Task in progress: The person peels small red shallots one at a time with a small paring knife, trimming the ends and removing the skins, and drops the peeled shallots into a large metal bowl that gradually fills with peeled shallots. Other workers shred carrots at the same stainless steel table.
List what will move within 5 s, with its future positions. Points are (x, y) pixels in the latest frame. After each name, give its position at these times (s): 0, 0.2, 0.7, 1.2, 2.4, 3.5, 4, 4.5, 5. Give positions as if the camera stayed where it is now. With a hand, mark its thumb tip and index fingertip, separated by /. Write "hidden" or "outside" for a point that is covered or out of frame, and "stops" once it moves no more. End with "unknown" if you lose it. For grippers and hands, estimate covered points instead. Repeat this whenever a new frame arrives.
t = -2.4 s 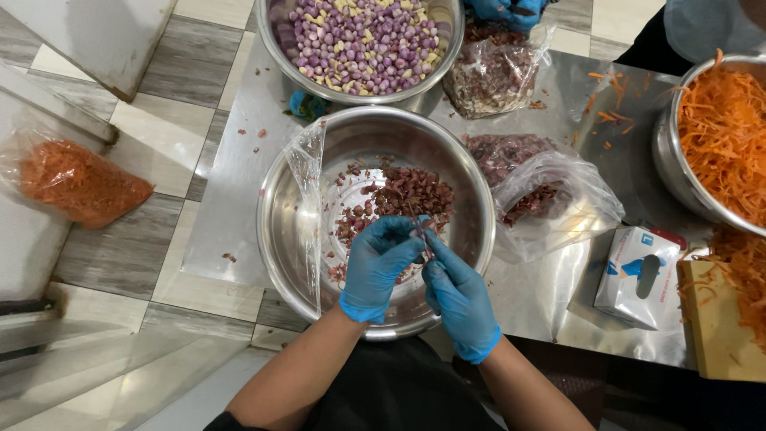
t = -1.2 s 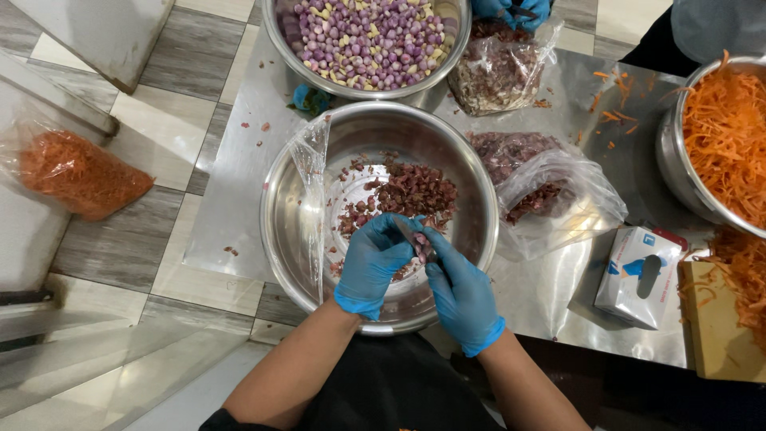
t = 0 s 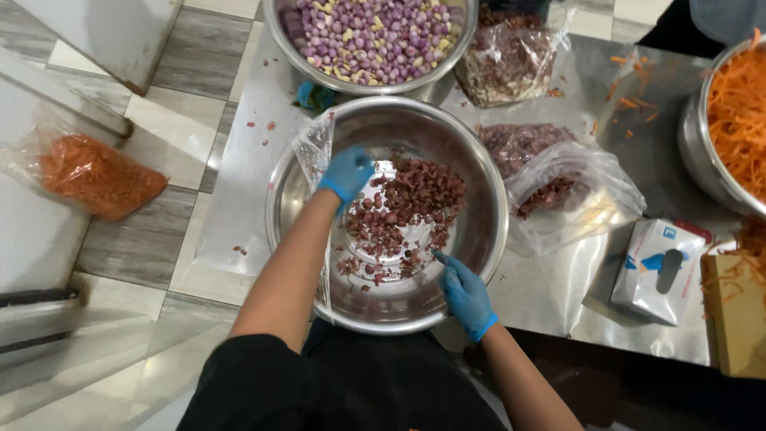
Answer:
small paring knife: (440, 257) (449, 263) (450, 271) (450, 279) (428, 234) (400, 246) (391, 267) (411, 233) (426, 250)
small red shallot: hidden hidden hidden hidden (419, 244) (388, 238) (393, 272) (395, 244) (399, 248)
left hand: (379, 160)/(374, 152) (376, 223)/(356, 193) (402, 252)/(401, 249) (422, 206)/(429, 191) (407, 239)/(420, 237) (389, 249)/(392, 248) (394, 280)/(395, 271) (393, 255)/(388, 245) (402, 255)/(399, 250)
right hand: (447, 272)/(439, 257) (451, 280)/(441, 264) (453, 289)/(442, 273) (452, 298)/(440, 282) (419, 256)/(422, 236) (402, 263)/(396, 215) (399, 277)/(398, 248) (415, 248)/(405, 246) (440, 240)/(408, 246)

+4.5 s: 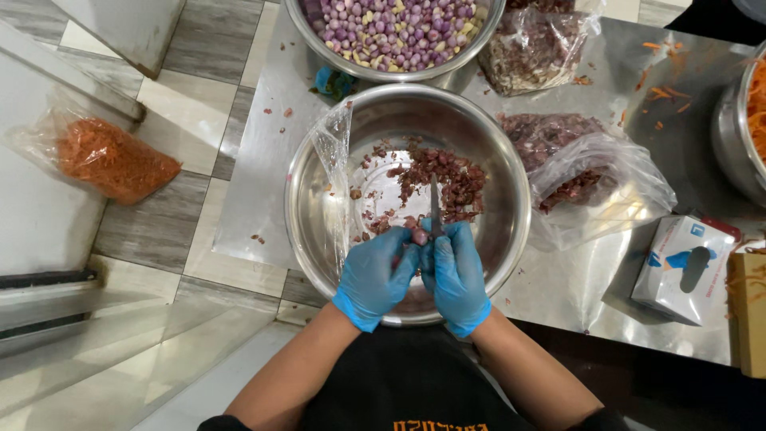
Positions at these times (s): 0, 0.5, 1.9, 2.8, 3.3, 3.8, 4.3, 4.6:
small paring knife: (436, 225) (453, 242) (459, 246) (463, 257) (457, 251) (458, 249) (458, 231) (457, 232)
small red shallot: (420, 236) (425, 240) (452, 248) (453, 249) (448, 245) (450, 245) (447, 237) (446, 234)
left hand: (418, 247)/(413, 237) (429, 248)/(424, 241) (461, 253)/(451, 251) (458, 259)/(458, 244) (448, 253)/(461, 240) (459, 249)/(456, 247) (437, 239)/(444, 236) (440, 234)/(446, 231)
right hand: (440, 240)/(429, 237) (468, 232)/(434, 238) (460, 261)/(456, 221) (462, 256)/(449, 223) (463, 267)/(458, 227) (460, 266)/(462, 228) (463, 256)/(457, 231) (461, 256)/(453, 224)

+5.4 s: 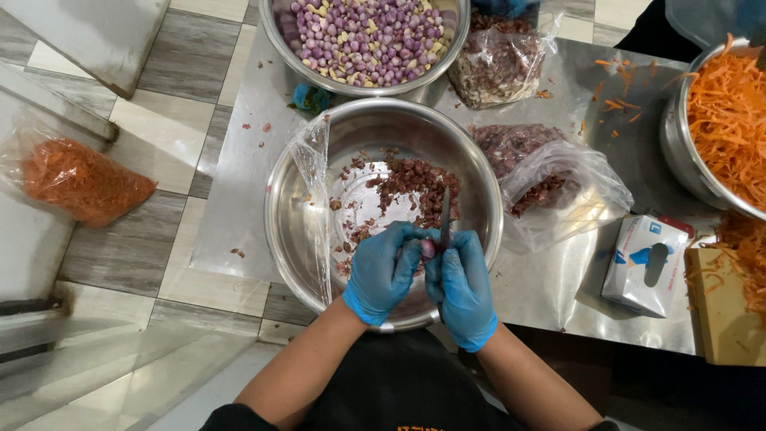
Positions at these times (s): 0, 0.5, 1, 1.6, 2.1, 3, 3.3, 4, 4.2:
small paring knife: (445, 237) (425, 256) (421, 244) (434, 242) (436, 241) (430, 244) (458, 247) (421, 240) (440, 242)
small red shallot: (427, 248) (413, 239) (411, 240) (417, 240) (410, 235) stops
left hand: (422, 242)/(424, 238) (417, 244)/(413, 240) (417, 248)/(415, 245) (421, 240)/(425, 227) (414, 243)/(416, 229) (410, 244)/(418, 220) (413, 243)/(421, 231) (414, 248)/(412, 238) (407, 240)/(413, 234)
right hand: (447, 253)/(437, 248) (434, 273)/(432, 221) (426, 261)/(418, 226) (440, 258)/(431, 219) (443, 253)/(432, 219) (435, 258)/(420, 221) (463, 243)/(446, 215) (428, 260)/(424, 217) (444, 246)/(429, 216)

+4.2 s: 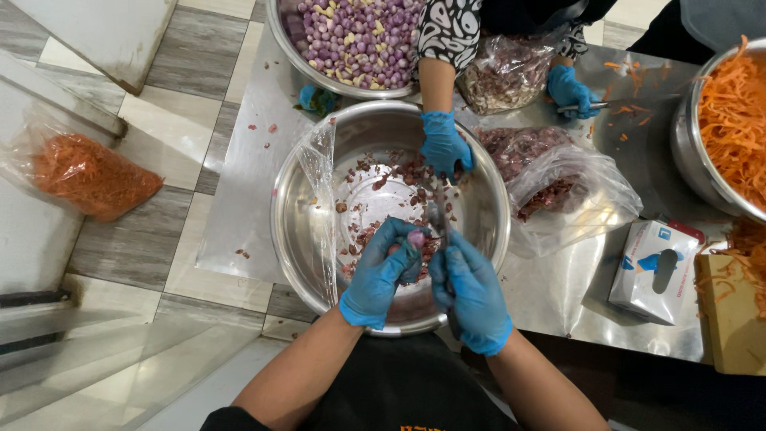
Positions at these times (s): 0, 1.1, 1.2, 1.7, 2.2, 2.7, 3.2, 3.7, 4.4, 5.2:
small paring knife: (445, 249) (420, 245) (426, 241) (451, 257) (457, 271) (457, 274) (483, 292) (504, 297) (487, 291) (454, 242)
left hand: (412, 246)/(418, 240) (411, 240)/(421, 244) (417, 239)/(426, 244) (403, 247)/(403, 259) (408, 295)/(402, 304) (416, 45)/(393, 27) (366, 251)/(371, 254) (391, 276)/(398, 276) (360, 218)/(370, 217) (444, 248)/(453, 238)
right hand: (450, 253)/(435, 222) (431, 265)/(433, 216) (435, 259)/(435, 214) (448, 266)/(450, 244) (458, 279)/(453, 268) (459, 281)/(453, 273) (474, 296)/(493, 256) (490, 304)/(492, 315) (482, 310)/(472, 321) (466, 272)/(467, 227)

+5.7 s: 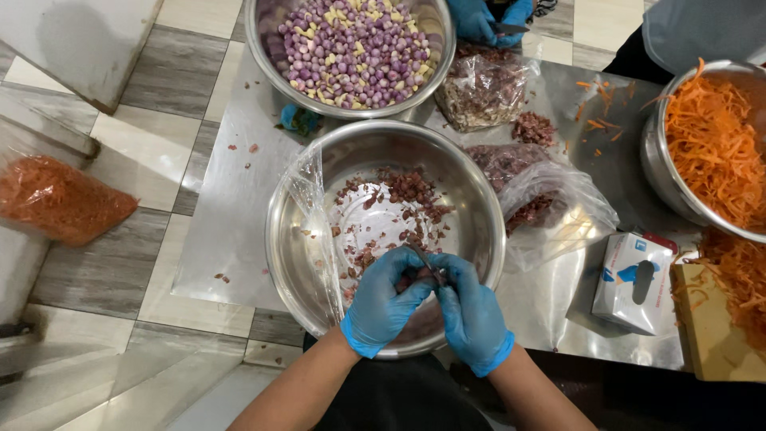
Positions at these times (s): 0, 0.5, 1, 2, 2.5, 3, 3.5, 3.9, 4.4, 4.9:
small paring knife: (434, 274) (421, 252) (423, 251) (394, 268) (429, 264) (452, 276) (459, 281) (440, 268) (461, 266) (400, 256)
small red shallot: (429, 274) (413, 269) (405, 259) (396, 261) (425, 267) (442, 256) (464, 255) (426, 252) (403, 251) (400, 253)
left hand: (433, 281)/(429, 270) (418, 275)/(415, 257) (399, 259)/(401, 231) (385, 267)/(406, 253) (424, 276)/(443, 264) (433, 259)/(441, 251) (416, 260)/(425, 244) (421, 265)/(430, 244) (401, 267)/(409, 240) (400, 258)/(402, 242)
right hand: (448, 288)/(442, 256) (428, 271)/(421, 255) (429, 266)/(426, 274) (411, 298)/(413, 247) (438, 295)/(441, 260) (455, 288)/(457, 258) (464, 268)/(453, 244) (446, 280)/(436, 251) (465, 267)/(456, 235) (406, 282)/(407, 242)

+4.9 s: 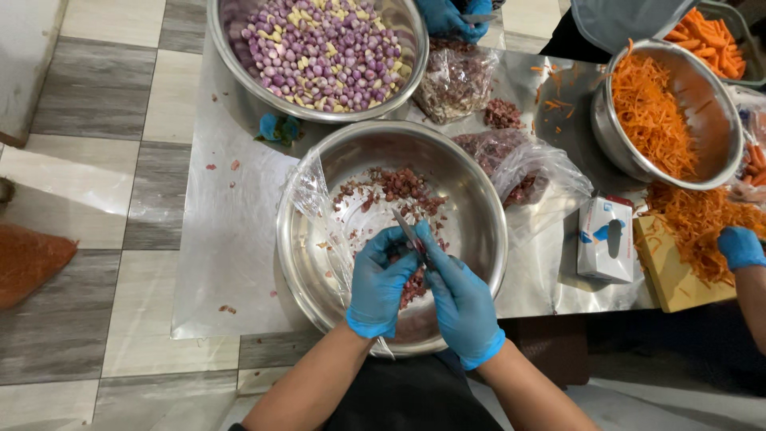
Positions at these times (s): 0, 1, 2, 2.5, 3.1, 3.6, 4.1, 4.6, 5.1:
small paring knife: (423, 251) (462, 249) (431, 256) (421, 263) (446, 269) (385, 273) (390, 261) (427, 246) (409, 259)
small red shallot: (416, 249) (412, 253) (418, 254) (417, 265) (408, 256) (381, 253) (383, 247) (391, 248) (408, 253)
left hand: (417, 253)/(416, 237) (414, 268)/(415, 243) (398, 262)/(409, 248) (412, 268)/(413, 256) (404, 263)/(413, 253) (368, 258)/(383, 252) (378, 260)/(387, 251) (385, 257)/(397, 245) (398, 257)/(406, 250)
right hand: (433, 276)/(428, 237) (462, 262)/(460, 217) (439, 282)/(430, 243) (431, 289)/(422, 246) (440, 292)/(448, 233) (402, 294)/(399, 237) (405, 287)/(397, 238) (434, 267)/(424, 231) (423, 284)/(418, 238)

